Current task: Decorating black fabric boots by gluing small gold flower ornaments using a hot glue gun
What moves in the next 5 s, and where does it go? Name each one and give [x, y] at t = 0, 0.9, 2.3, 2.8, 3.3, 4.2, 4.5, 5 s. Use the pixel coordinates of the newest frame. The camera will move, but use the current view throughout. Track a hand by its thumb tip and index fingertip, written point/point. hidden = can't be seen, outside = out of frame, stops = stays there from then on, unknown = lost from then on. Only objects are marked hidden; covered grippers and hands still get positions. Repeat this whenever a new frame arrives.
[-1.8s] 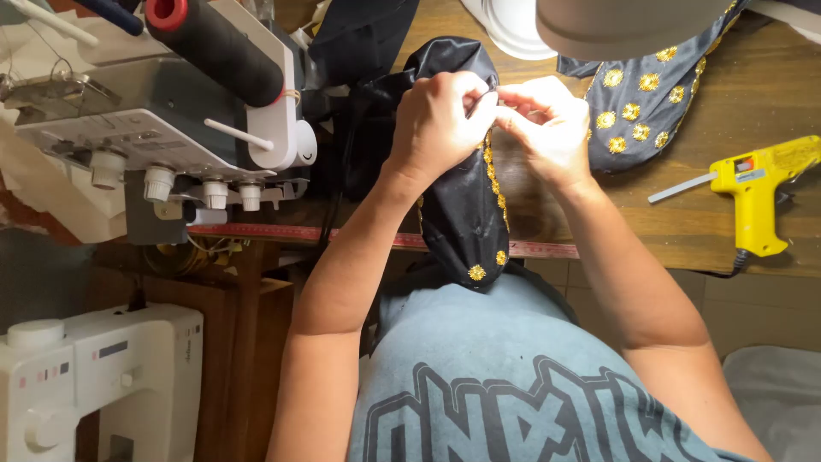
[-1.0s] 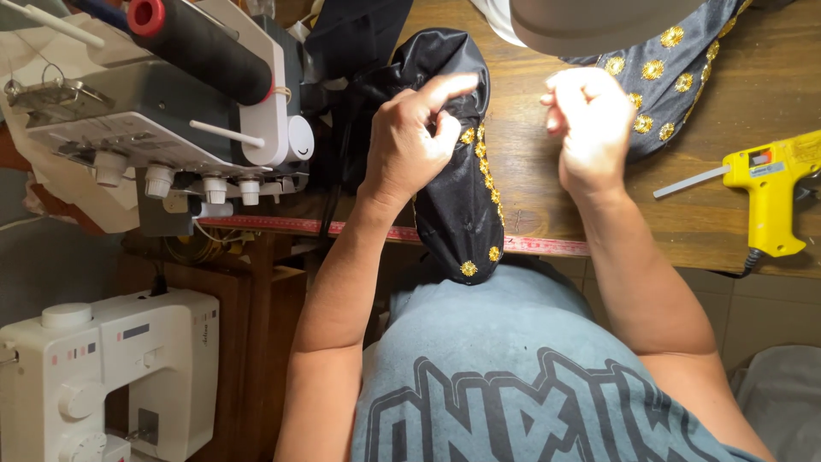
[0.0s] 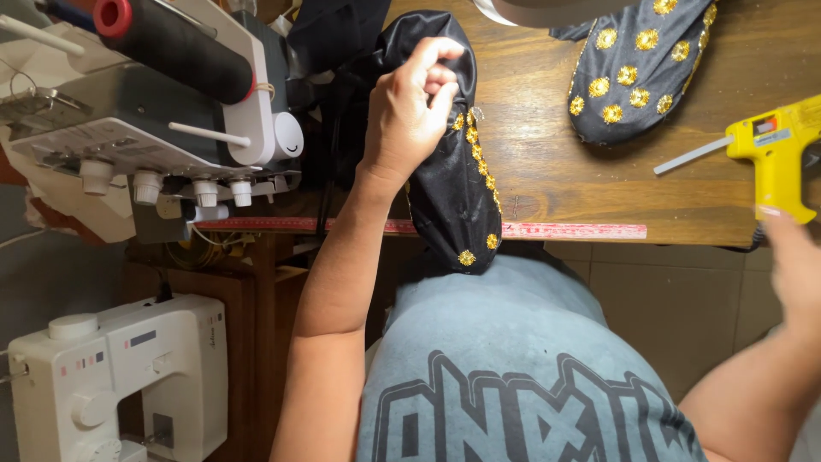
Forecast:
black satin boot with gold trim: [452, 173] [461, 171] [464, 171] stops
yellow hot glue gun: [777, 139] [588, 122] [753, 180] [763, 145] stops
left hand: [448, 85]/[458, 58] [467, 72]/[430, 31] [452, 64]/[439, 34] [455, 65]/[444, 34] [461, 65]/[455, 37] [462, 69]/[461, 37] [462, 67]/[461, 36] [489, 81]/[469, 26]

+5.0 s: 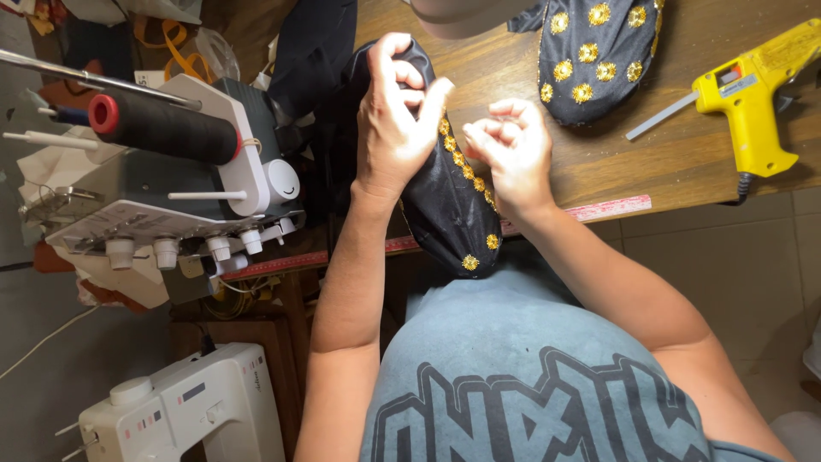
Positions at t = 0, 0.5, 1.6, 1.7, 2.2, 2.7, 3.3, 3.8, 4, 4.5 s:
black satin boot with gold trim: [443, 177] [452, 184] [420, 181] [422, 179] [401, 181] [403, 181] [415, 172] [403, 188] stops
left hand: [442, 91]/[409, 46] [430, 110]/[423, 41] [413, 163]/[364, 126] [415, 158]/[391, 137] [383, 141]/[353, 109] [409, 153]/[384, 125] [405, 132]/[406, 123] [399, 124]/[405, 121] [400, 124]/[403, 119] [392, 121]/[397, 127]
right hand: [469, 132]/[499, 116] [525, 170]/[540, 162] [476, 193]/[497, 195] [444, 157]/[439, 143] [407, 103]/[407, 106] [418, 150]/[424, 128] [424, 111]/[425, 112] [393, 113]/[395, 107] [401, 116]/[407, 109] [402, 118]/[401, 106]

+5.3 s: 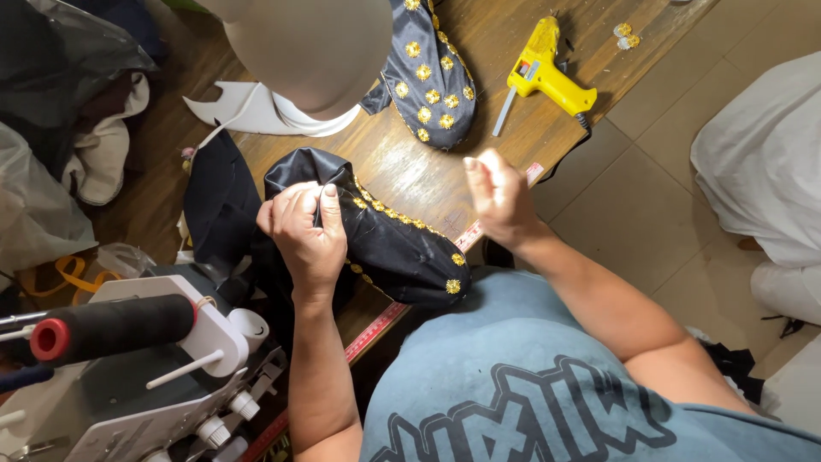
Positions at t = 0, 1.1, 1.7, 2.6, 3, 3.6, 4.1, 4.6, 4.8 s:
black satin boot with gold trim: [372, 237] [375, 254] [368, 239] [362, 254] [366, 253] [369, 257] [367, 249] stops
left hand: [333, 186]/[328, 201] [331, 193]/[326, 200] [324, 209]/[322, 185] [337, 219]/[302, 189] [340, 222]/[302, 193] [343, 228]/[309, 192] [333, 225]/[297, 198] [338, 221]/[300, 189] [341, 221]/[306, 188]
right hand: [474, 166]/[474, 180] [341, 208]/[343, 202] [353, 197]/[348, 195] [340, 206]/[335, 202] [346, 202]/[344, 199] [347, 204]/[352, 213] [418, 151]/[414, 158] [346, 203]/[341, 204] [344, 198]/[342, 200]

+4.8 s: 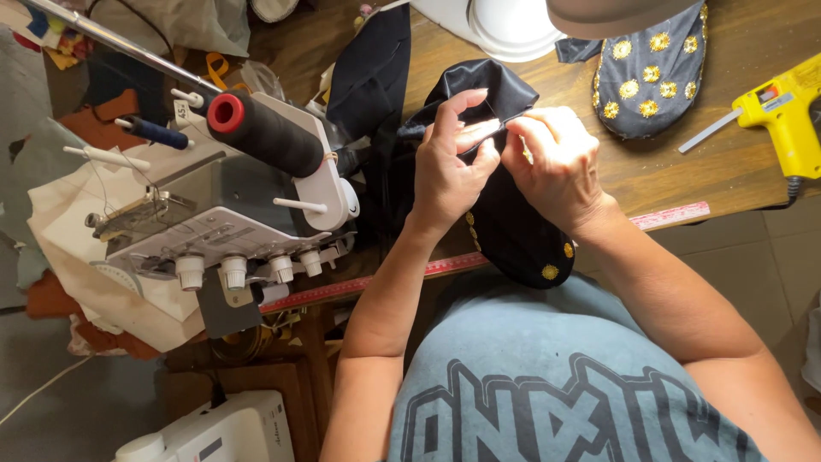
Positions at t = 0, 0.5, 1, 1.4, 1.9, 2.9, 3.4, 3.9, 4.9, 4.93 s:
black satin boot with gold trim: [504, 186] [505, 183] [503, 180] [502, 182] [500, 183] [495, 175] [488, 173] [492, 141] [501, 152] [503, 149]
left hand: [489, 147]/[482, 96] [484, 142]/[494, 99] [475, 139]/[483, 98] [471, 137]/[481, 103] [489, 173]/[456, 136] [543, 230]/[536, 212] [490, 237]/[451, 221] [465, 194]/[432, 175] [507, 248]/[509, 234] [508, 248]/[510, 235]
right hand: [514, 125]/[511, 127] [523, 133]/[524, 128] [530, 116]/[524, 109] [570, 110]/[561, 121] [805, 230]/[781, 254] [549, 240]/[543, 220] [616, 221]/[614, 223] [568, 227]/[562, 200] [519, 255]/[519, 246] [522, 256]/[520, 249]

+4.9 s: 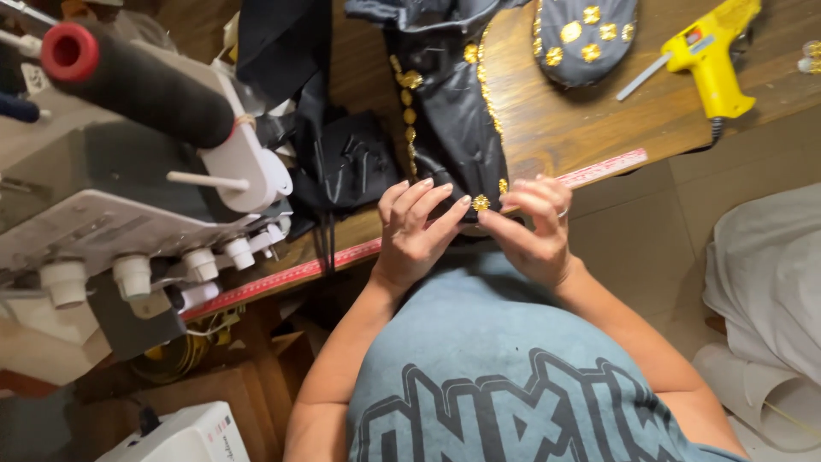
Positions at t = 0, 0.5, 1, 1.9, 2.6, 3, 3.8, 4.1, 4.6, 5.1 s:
black satin boot with gold trim: [452, 109] [451, 128] stops
metal scissors: outside outside outside outside outside outside [672, 192] [680, 185] [764, 89] [760, 95]
gold flower ornament strip: [812, 58] [812, 58] [812, 58] [629, 166] [586, 144] [571, 150] [575, 150] [563, 153] [603, 164] [609, 169]
left hand: [467, 217]/[470, 202] [458, 254]/[453, 250] [577, 239]/[584, 241] [655, 166]/[648, 152] [602, 154]/[579, 159] [579, 154]/[558, 141] [583, 158]/[553, 147] [576, 158]/[553, 137] [621, 170]/[590, 146] [643, 181]/[632, 160]
right hand: [483, 223]/[481, 217] [653, 169]/[655, 177] [796, 70]/outside [681, 174]/[680, 158] outside outside [638, 231]/[639, 231] [647, 230]/[649, 231] [634, 162]/[660, 147] [636, 164]/[657, 145]

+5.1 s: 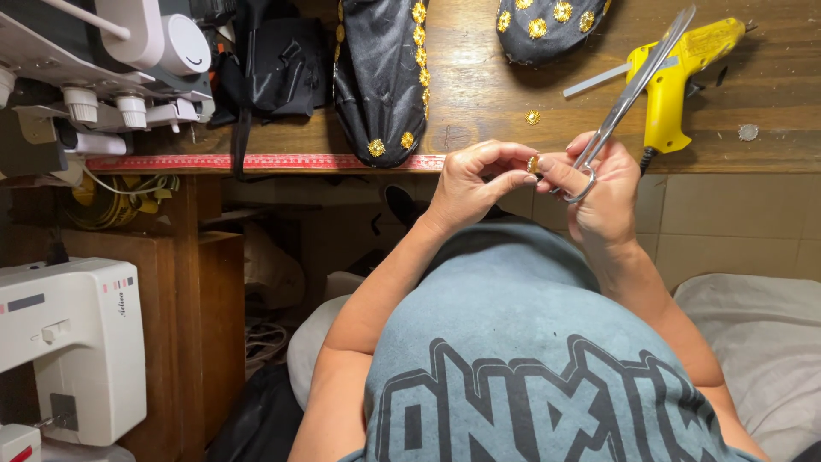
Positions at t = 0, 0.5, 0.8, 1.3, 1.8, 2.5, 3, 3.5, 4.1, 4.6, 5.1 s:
yellow hot glue gun: [670, 67] [670, 67] [670, 67] [670, 67] [670, 67] [670, 67] [670, 67] [670, 67] [699, 69] [701, 131] hidden
metal scissors: [623, 105] [623, 101] [615, 107] [624, 102] [562, 215] [555, 202] [776, 112] [789, 43] hidden hidden hidden
gold flower ornament strip: [534, 164] [529, 162] [528, 161] [531, 152] [514, 139] [513, 143] [449, 155] [368, 170] [336, 156] [347, 141] [337, 158]
left hand: [534, 177]/[532, 152] [527, 167]/[528, 154] [525, 168]/[528, 154] [519, 158]/[522, 147] [504, 143]/[507, 132] [505, 144]/[488, 117] [492, 168]/[493, 157] [370, 174]/[365, 174] [328, 157]/[328, 153] [340, 141]/[341, 140] [327, 152]/[331, 154]
right hand: [541, 160]/[571, 149] [533, 167]/[573, 143] [530, 165]/[566, 147] [535, 149]/[564, 139] [576, 261]/[568, 259] [542, 242]/[549, 241] [712, 180]/[754, 153] [725, 82]/[761, 71] [665, 116]/[681, 135] [655, 157]/[659, 150] [684, 273]/[721, 270]

